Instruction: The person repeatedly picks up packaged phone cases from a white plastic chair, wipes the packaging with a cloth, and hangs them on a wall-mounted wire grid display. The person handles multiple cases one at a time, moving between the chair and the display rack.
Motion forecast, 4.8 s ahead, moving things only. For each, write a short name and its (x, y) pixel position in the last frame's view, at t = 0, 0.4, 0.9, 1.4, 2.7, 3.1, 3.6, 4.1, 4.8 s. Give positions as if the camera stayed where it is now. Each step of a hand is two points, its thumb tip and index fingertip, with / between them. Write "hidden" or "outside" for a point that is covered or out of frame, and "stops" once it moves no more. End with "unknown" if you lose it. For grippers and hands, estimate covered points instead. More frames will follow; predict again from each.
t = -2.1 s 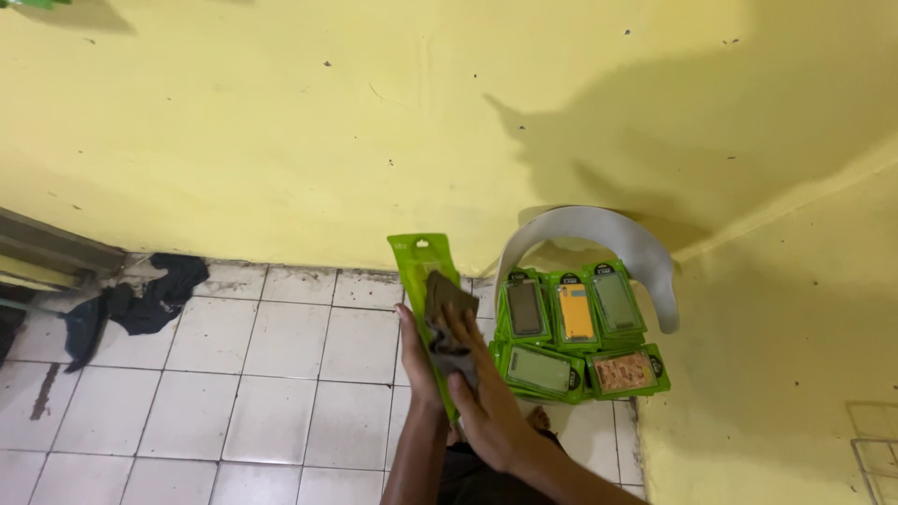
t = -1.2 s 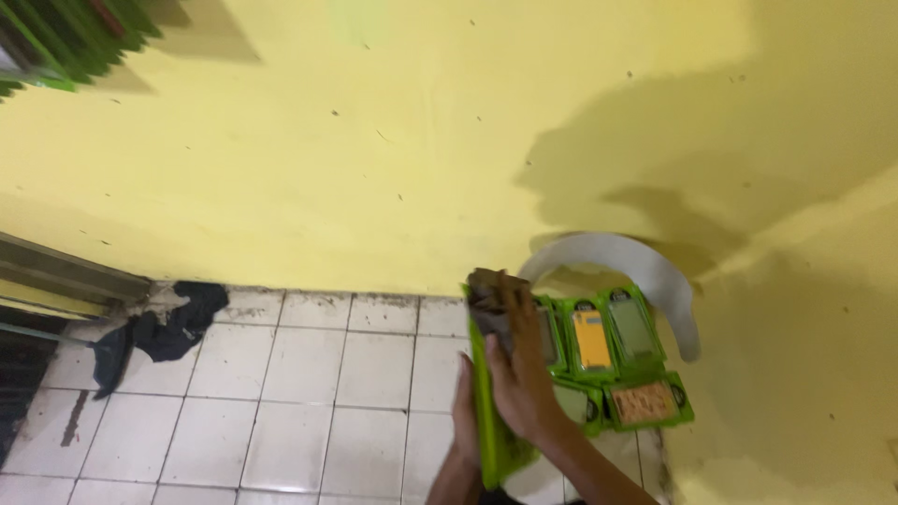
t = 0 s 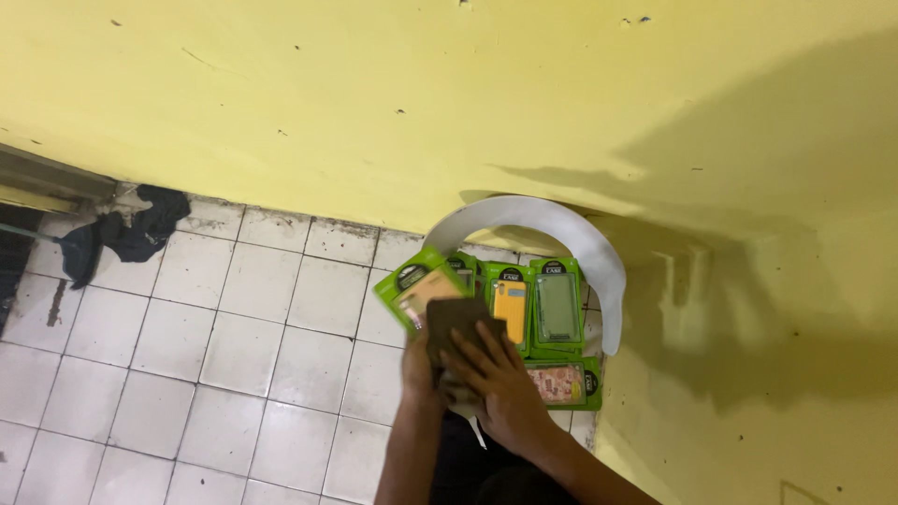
pink phone case in green packaging: (436, 316) (396, 339) (383, 349) (310, 415) outside outside hidden hidden hidden
dark brown wiping cloth: (460, 337) (495, 318) (514, 308) (643, 358) stops
left hand: (424, 317)/(438, 302) (376, 337)/(379, 319) (361, 351)/(369, 333) (272, 429)/(290, 393) outside outside unknown
right hand: (463, 393)/(442, 351) (504, 312)/(509, 304) (521, 325)/(527, 307) (384, 363)/(374, 355) outside outside unknown

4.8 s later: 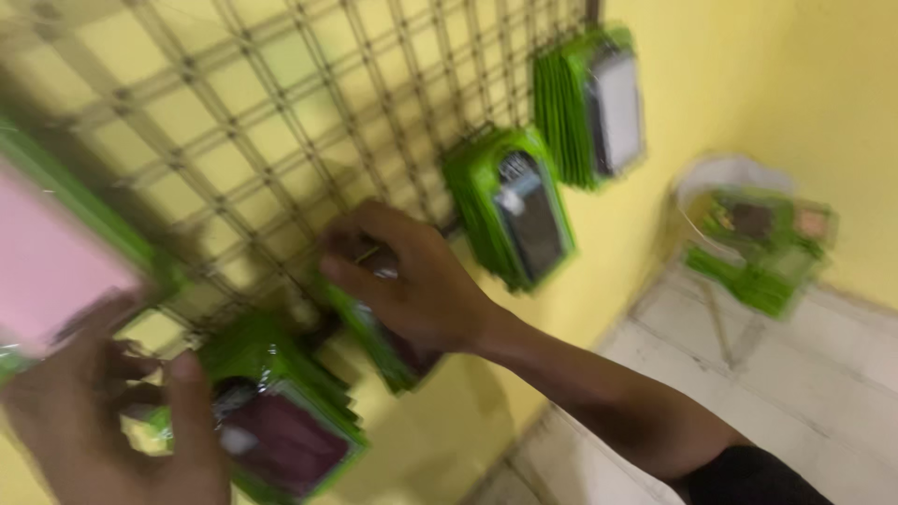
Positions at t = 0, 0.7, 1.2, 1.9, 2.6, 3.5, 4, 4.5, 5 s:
orange phone case in green packaging: (686, 205) (686, 205) (686, 205) (686, 205) (686, 205) (686, 205) (740, 182) (770, 155) (792, 151)
dark brown wiping cloth: (751, 220) (751, 220) (751, 220) (751, 220) (710, 155) (786, 114) (804, 40) (762, 102) (799, 60)
left hand: (182, 371)/(123, 324) (664, 352)/(668, 350) (753, 283)/(758, 287) (720, 215)/(715, 216) (705, 212)/(698, 212) (696, 213)/(668, 216) (760, 173)/(718, 177) (784, 137)/(743, 144) (780, 129)/(753, 126)
right hand: (345, 267)/(345, 252) (776, 346)/(756, 350) (883, 288)/(863, 294) (787, 199)/(781, 204) (706, 186)/(707, 183) (791, 152)/(777, 164) (783, 106)/(765, 97) (750, 137)/(735, 154) (798, 100)/(774, 83)

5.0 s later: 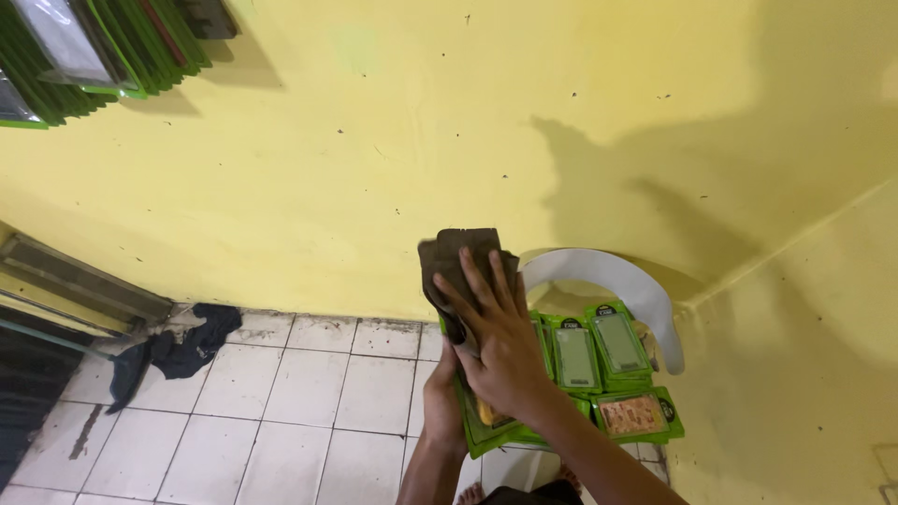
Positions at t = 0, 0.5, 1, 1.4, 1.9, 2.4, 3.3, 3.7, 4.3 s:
orange phone case in green packaging: (484, 382) (431, 315) (492, 375) (428, 316) (476, 340) (479, 380) (381, 423) (188, 501) outside
dark brown wiping cloth: (466, 278) (521, 366) (492, 257) (431, 316) (542, 370) (530, 365) (508, 372) stops
left hand: (447, 339)/(475, 310) (394, 308)/(426, 287) (453, 335)/(493, 309) (388, 297)/(444, 265) (469, 325)/(438, 301) (471, 365)/(454, 355) (353, 422)/(342, 402) (107, 501)/(123, 487) outside
right hand: (443, 325)/(431, 273) (530, 353)/(524, 350) (469, 300)/(469, 250) (420, 370)/(404, 324) (559, 347)/(548, 351) (539, 361)/(545, 356) (387, 387)/(388, 402) (184, 462)/(192, 468) outside

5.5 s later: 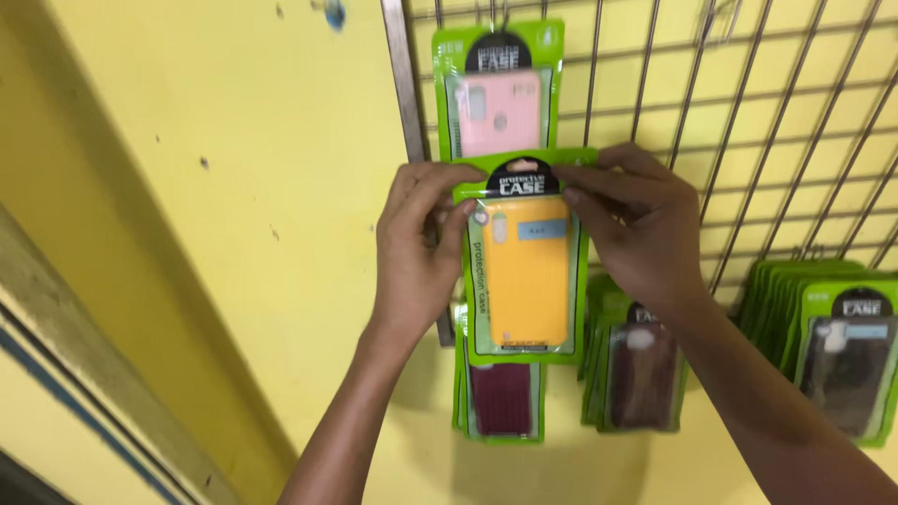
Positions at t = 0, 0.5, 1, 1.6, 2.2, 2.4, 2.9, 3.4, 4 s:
orange phone case in green packaging: (523, 260) (525, 156) (523, 151) (521, 174) hidden hidden hidden hidden hidden
left hand: (468, 206)/(477, 174) (463, 74)/(493, 27) (475, 83)/(490, 47) (522, 294)/(514, 254) outside outside outside outside outside
right hand: (564, 188)/(558, 160) (569, 65)/(557, 22) (562, 75)/(551, 39) (662, 281)/(647, 235) outside outside outside outside outside

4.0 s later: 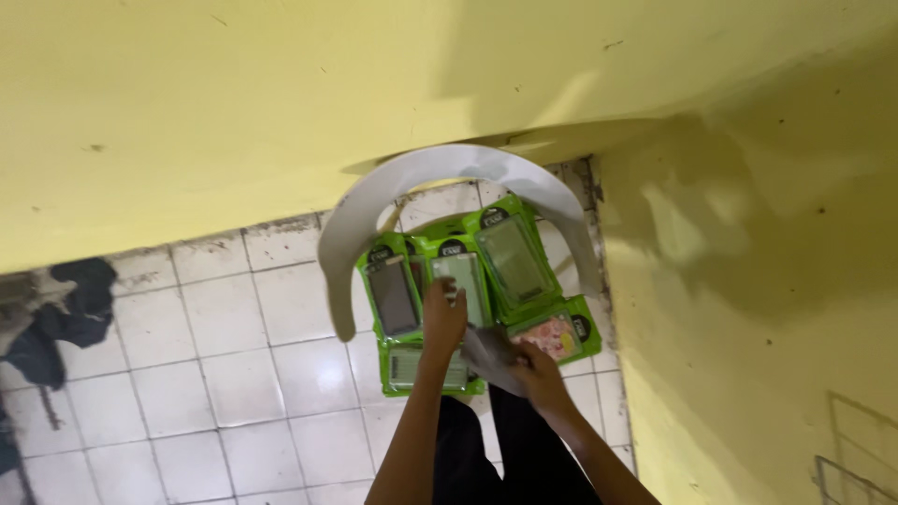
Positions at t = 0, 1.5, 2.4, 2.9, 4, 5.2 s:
pale green phone case in green packaging: (457, 282) (357, 346) (410, 430) (374, 336) (404, 415) outside
dark brown wiping cloth: (494, 358) (338, 504) (327, 464) (366, 480) (408, 290) outside
left hand: (463, 288)/(452, 276) (271, 459)/(339, 378) (321, 474)/(364, 409) (331, 378)/(383, 359) (350, 418)/(376, 391) outside
right hand: (512, 367)/(510, 353) outside/(341, 492) outside/(324, 472) outside/(358, 486) (423, 313)/(414, 274) outside

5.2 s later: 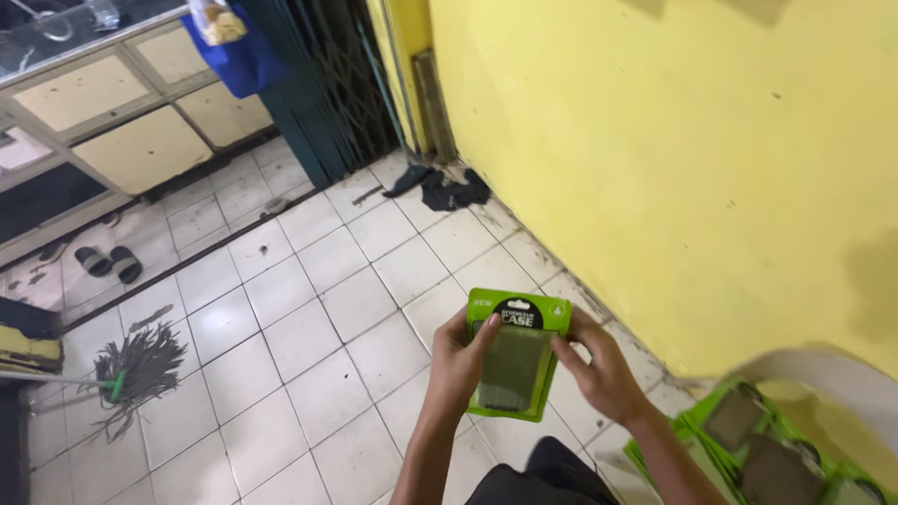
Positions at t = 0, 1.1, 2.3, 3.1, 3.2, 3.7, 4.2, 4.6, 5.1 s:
pale green phone case in green packaging: (514, 356) (365, 92) outside outside outside outside hidden hidden hidden
left hand: (498, 319)/(505, 316) (342, 50)/(337, 52) outside outside outside outside (557, 170)/(567, 189) (619, 323)/(625, 338) outside
right hand: (556, 339)/(544, 322) (362, 50)/(365, 47) outside outside outside outside (556, 207)/(583, 204) (620, 429)/(640, 437) outside

